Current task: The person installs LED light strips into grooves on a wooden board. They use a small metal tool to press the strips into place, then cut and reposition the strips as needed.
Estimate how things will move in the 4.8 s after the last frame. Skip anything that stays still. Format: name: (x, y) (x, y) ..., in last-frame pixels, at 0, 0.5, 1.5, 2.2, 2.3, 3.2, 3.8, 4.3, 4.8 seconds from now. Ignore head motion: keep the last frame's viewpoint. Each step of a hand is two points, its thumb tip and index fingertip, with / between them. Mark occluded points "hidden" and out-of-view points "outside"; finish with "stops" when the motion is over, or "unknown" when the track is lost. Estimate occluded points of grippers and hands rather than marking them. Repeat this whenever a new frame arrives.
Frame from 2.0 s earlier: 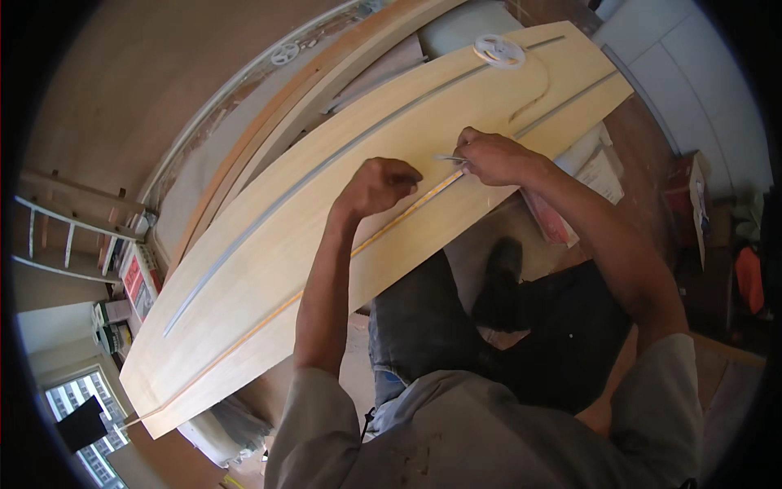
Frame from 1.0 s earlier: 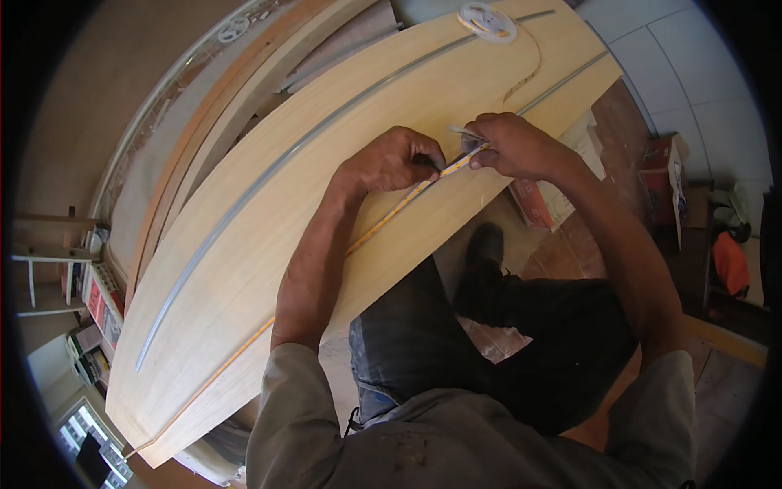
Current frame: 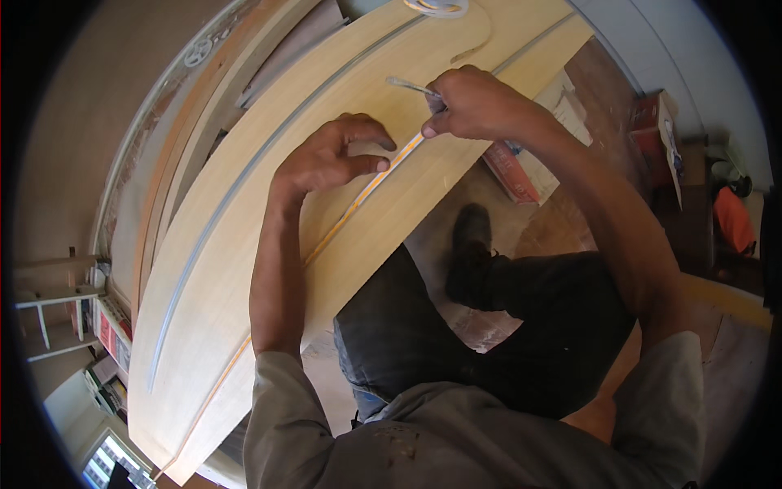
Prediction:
flat screwdriver with black and yellow handle: (430, 92) (420, 109) (440, 109) (454, 215) (443, 212) (406, 225) (395, 223) (391, 228) (386, 234)
yellow and white LED strip: (389, 170) (381, 186) (397, 180) (399, 177) (397, 178) (399, 176) (399, 179) (399, 181) (395, 184)
left hand: (386, 168)/(387, 148) (344, 241)/(339, 230) (405, 175)/(410, 162) (405, 169)/(410, 154) (405, 167)/(409, 154) (410, 166)/(408, 159) (416, 165)/(413, 160) stops
right hand: (436, 137)/(449, 118) (446, 123)/(442, 124) (432, 135)/(445, 107) (454, 232)/(460, 217) (447, 234)/(447, 213) (427, 238)/(419, 219) (422, 244)/(397, 209) (420, 250)/(392, 213) (414, 255)/(387, 219)

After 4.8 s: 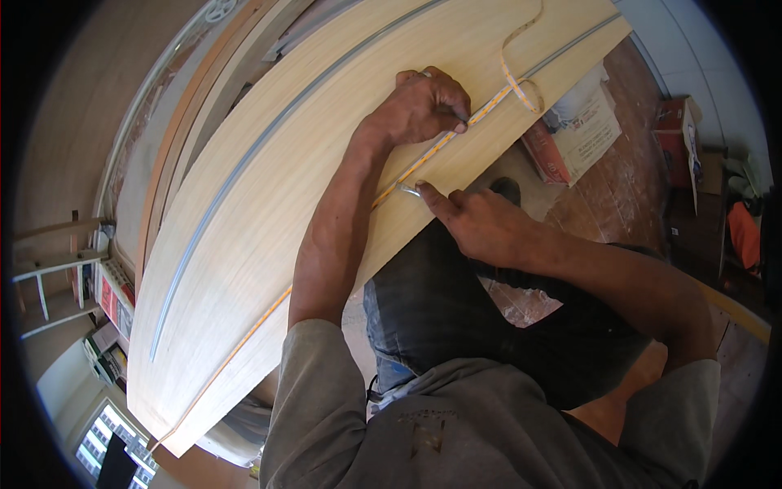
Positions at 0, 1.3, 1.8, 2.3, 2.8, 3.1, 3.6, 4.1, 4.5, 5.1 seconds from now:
flat screwdriver with black and yellow handle: (425, 197) (420, 191) (413, 193) (425, 201) (405, 198) (403, 197) (425, 187) (422, 186) (418, 182) (431, 183)
yellow and white LED strip: (437, 147) (431, 155) (426, 162) (443, 141) (440, 143) (440, 143) (438, 143) (439, 144) (444, 146) (440, 139)
right hand: (453, 221)/(427, 182) (447, 218)/(436, 196) (433, 227)/(427, 207) (445, 234)/(434, 193) (421, 230)/(414, 213) (425, 228)/(413, 207) (449, 222)/(435, 180) (438, 219)/(432, 191) (417, 218)/(420, 213) (451, 219)/(438, 178)

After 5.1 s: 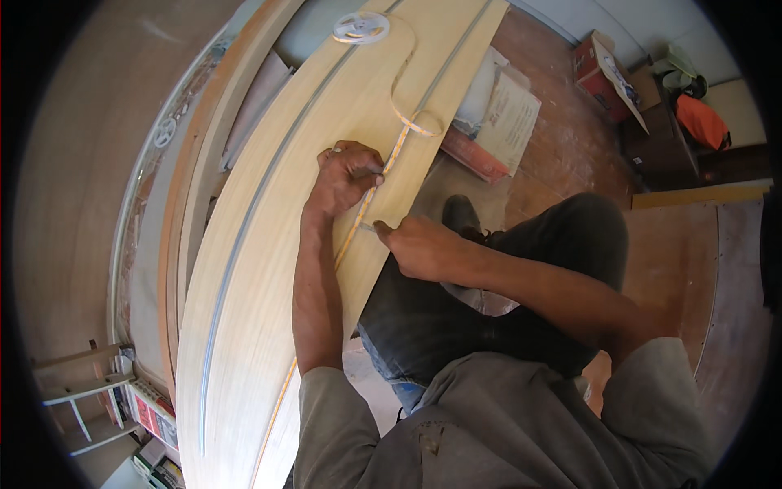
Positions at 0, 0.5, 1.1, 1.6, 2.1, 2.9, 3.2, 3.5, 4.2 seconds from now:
flat screwdriver with black and yellow handle: (379, 230) (377, 224) (368, 220) hidden hidden (386, 216) (382, 216) (376, 214) (463, 160)
yellow and white LED strip: (373, 192) (373, 195) (375, 197) (393, 160) (376, 185) (375, 190) (373, 193) (370, 194) (387, 156)
right hand: (406, 252)/(384, 223) (404, 246)/(382, 217) (390, 245)/(391, 243) (369, 223)/(368, 226) (387, 238)/(388, 238) (412, 237)/(394, 215) (411, 234)/(386, 209) (403, 232)/(391, 215) (402, 209)/(397, 211)

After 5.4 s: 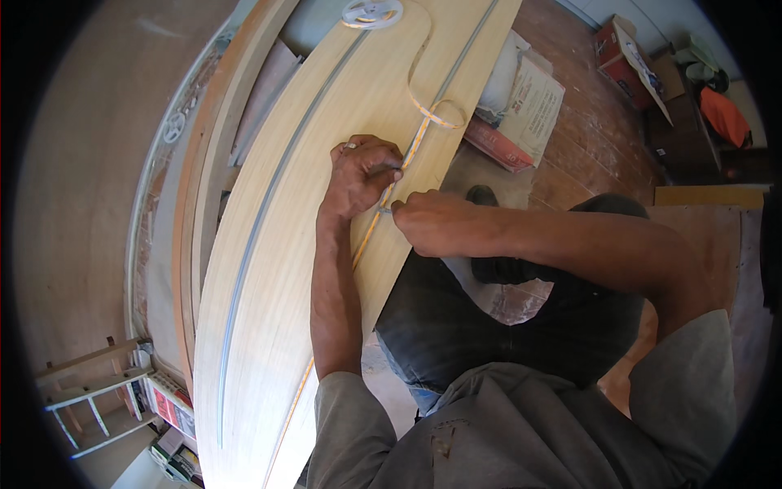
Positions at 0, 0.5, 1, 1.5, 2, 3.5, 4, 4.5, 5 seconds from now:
flat screwdriver with black and yellow handle: (392, 211) (426, 160) (458, 114) (507, 7) outside (433, 133) (430, 125) stops
yellow and white LED strip: (391, 187) (400, 163) (405, 163) (418, 141) (420, 138) (402, 175) (397, 183) (399, 183) (401, 175)
white plastic LED strip reel: (371, 13) (371, 13) (371, 13) (371, 13) (443, 4) (450, 3) stops
left hand: (399, 176)/(397, 170) (390, 179)/(388, 167) (398, 183)/(395, 159) (399, 191)/(393, 165) (400, 194)/(396, 167) (378, 181)/(377, 159) (387, 231)/(376, 213) (384, 225)/(379, 215) (387, 171)/(385, 160)
right hand: (423, 233)/(423, 229) (412, 216)/(423, 220) (450, 144)/(456, 118) outside outside (421, 152)/(414, 141) (422, 149)/(422, 131) stops

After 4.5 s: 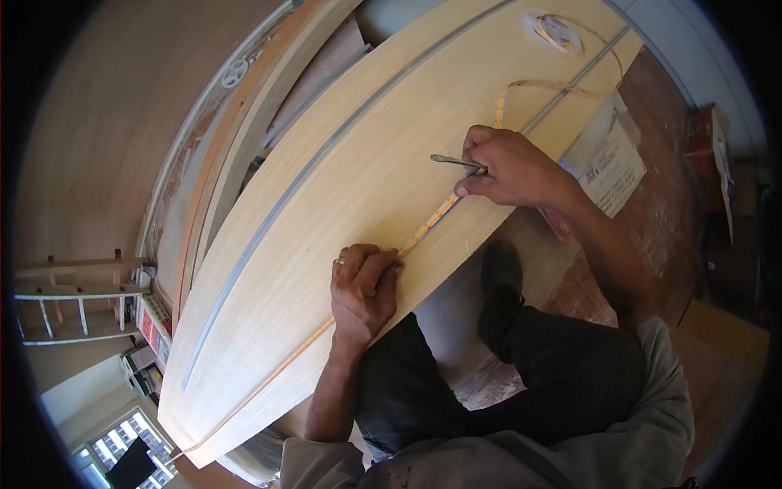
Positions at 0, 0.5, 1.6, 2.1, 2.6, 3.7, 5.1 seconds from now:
flat screwdriver with black and yellow handle: (477, 166) (480, 166) (491, 169) (502, 160) (491, 201) (457, 201) (474, 220)
yellow and white LED strip: (426, 227) (432, 219) (450, 206) (452, 203) (446, 210) (433, 219) (436, 220)
left hand: (396, 267)/(393, 256) (416, 212)/(420, 198) (437, 217)/(431, 209) (433, 224)/(430, 214) (431, 225)/(423, 218) (409, 236)/(408, 224) (432, 211)/(436, 193)
right hand: (462, 193)/(473, 172) (464, 191)/(474, 174) (483, 182)/(478, 168) (495, 171)/(490, 161) (483, 201)/(472, 187) (468, 201)/(454, 199) (471, 242)/(483, 222)

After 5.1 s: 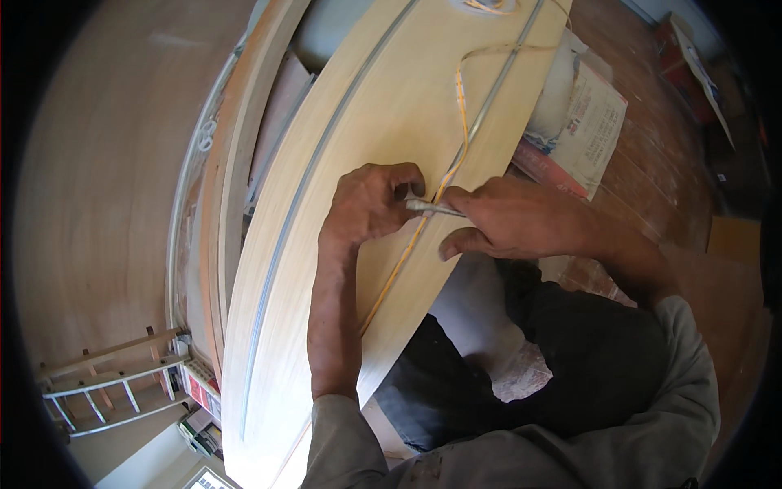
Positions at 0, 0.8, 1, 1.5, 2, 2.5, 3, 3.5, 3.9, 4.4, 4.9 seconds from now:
flat screwdriver with black and yellow handle: (459, 214) (440, 253) (433, 258) (442, 265) (474, 282) (497, 290) (494, 293) (486, 289) (479, 301) (491, 279) (486, 279)
yellow and white LED strip: (424, 224) (431, 208) (428, 214) (428, 215) (430, 215) (433, 212) (436, 202) (431, 208) stops
left hand: (419, 216)/(418, 197) (437, 208)/(443, 172) (436, 206)/(444, 172) (435, 209)/(445, 175) (438, 206)/(446, 172) (446, 200)/(451, 167) (441, 200)/(445, 168) stops
right hand: (461, 237)/(469, 212) (485, 277)/(438, 239) (478, 280)/(427, 241) (459, 279)/(430, 247) (463, 288)/(432, 243) (450, 289)/(456, 276) (463, 289)/(438, 247) (454, 288)/(432, 246) (438, 292)/(444, 295) (471, 276)/(454, 247) (464, 276)/(440, 240)

